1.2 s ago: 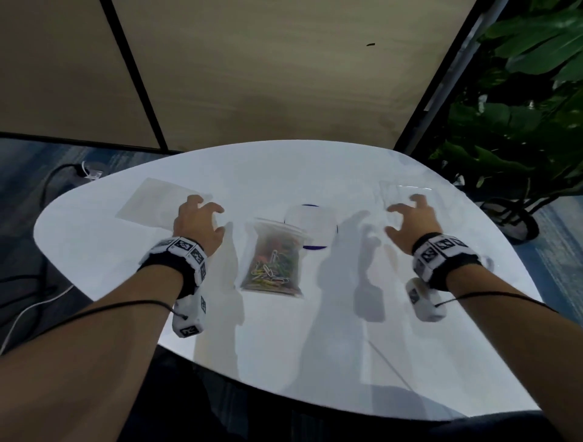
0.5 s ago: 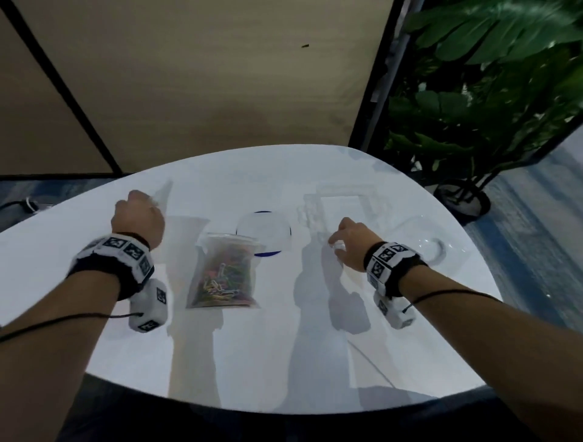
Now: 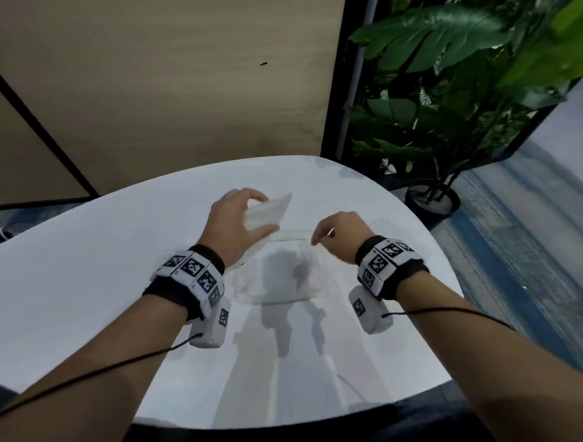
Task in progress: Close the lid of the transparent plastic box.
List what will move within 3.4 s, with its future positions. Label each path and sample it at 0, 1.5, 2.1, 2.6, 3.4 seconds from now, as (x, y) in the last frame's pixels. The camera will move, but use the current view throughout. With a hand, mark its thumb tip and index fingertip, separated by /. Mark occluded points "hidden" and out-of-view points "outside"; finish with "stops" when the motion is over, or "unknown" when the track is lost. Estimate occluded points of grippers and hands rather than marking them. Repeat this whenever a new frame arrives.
translucent plastic sheet: (264, 215) (269, 265) hidden hidden hidden
clear lid with round dome: hidden (313, 208) (261, 261) (255, 256) (256, 258)
left hand: (274, 219)/(264, 204) (227, 238)/(243, 218) (227, 259)/(229, 248) (232, 263)/(228, 253) (224, 262)/(223, 256)
right hand: (323, 239)/(310, 245) (344, 212)/(343, 216) (292, 253)/(290, 258) (283, 245)/(298, 242) (292, 254)/(299, 256)

